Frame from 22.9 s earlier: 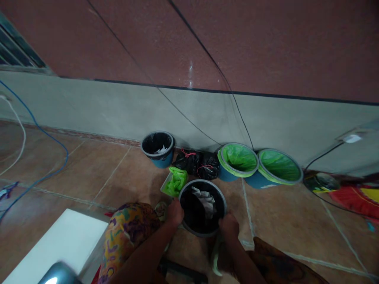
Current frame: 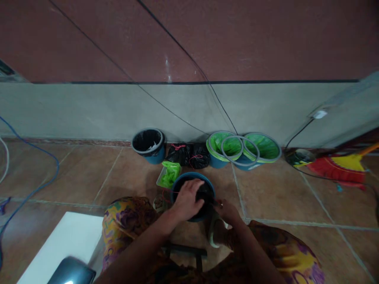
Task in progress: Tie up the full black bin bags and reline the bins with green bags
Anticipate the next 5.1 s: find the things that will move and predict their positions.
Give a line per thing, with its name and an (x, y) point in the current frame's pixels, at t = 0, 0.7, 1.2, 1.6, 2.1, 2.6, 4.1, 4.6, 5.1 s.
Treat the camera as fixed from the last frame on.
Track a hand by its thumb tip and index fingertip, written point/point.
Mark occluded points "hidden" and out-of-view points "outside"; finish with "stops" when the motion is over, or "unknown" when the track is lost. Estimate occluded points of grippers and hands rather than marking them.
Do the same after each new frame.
left hand: (199, 200)/(202, 182) (201, 195)/(202, 195) (183, 205)/(184, 192) (188, 194)/(185, 205) (194, 181)/(195, 194) (196, 200)/(196, 188) (200, 192)/(198, 197) (197, 191)/(195, 190) (197, 193)/(199, 191)
right hand: (216, 205)/(215, 206) (221, 190)/(218, 196) (217, 176)/(213, 180) (206, 182)/(207, 185) (204, 207)/(202, 207) (202, 196)/(202, 197) (200, 191)/(198, 195) (198, 192)/(199, 196) (199, 189)/(194, 191)

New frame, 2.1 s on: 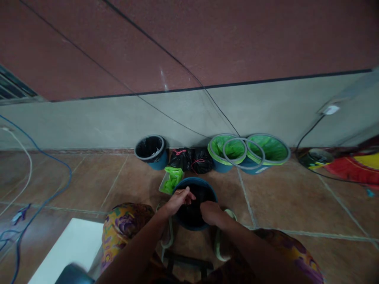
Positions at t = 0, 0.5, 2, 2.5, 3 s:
left hand: (191, 187)/(193, 200) (194, 207)/(195, 194) (199, 198)/(197, 205) (196, 198)/(194, 197) (196, 200)/(199, 198)
right hand: (204, 215)/(203, 215) (201, 203)/(202, 204) (200, 197)/(198, 202) (198, 199)/(198, 203) (199, 195)/(194, 197)

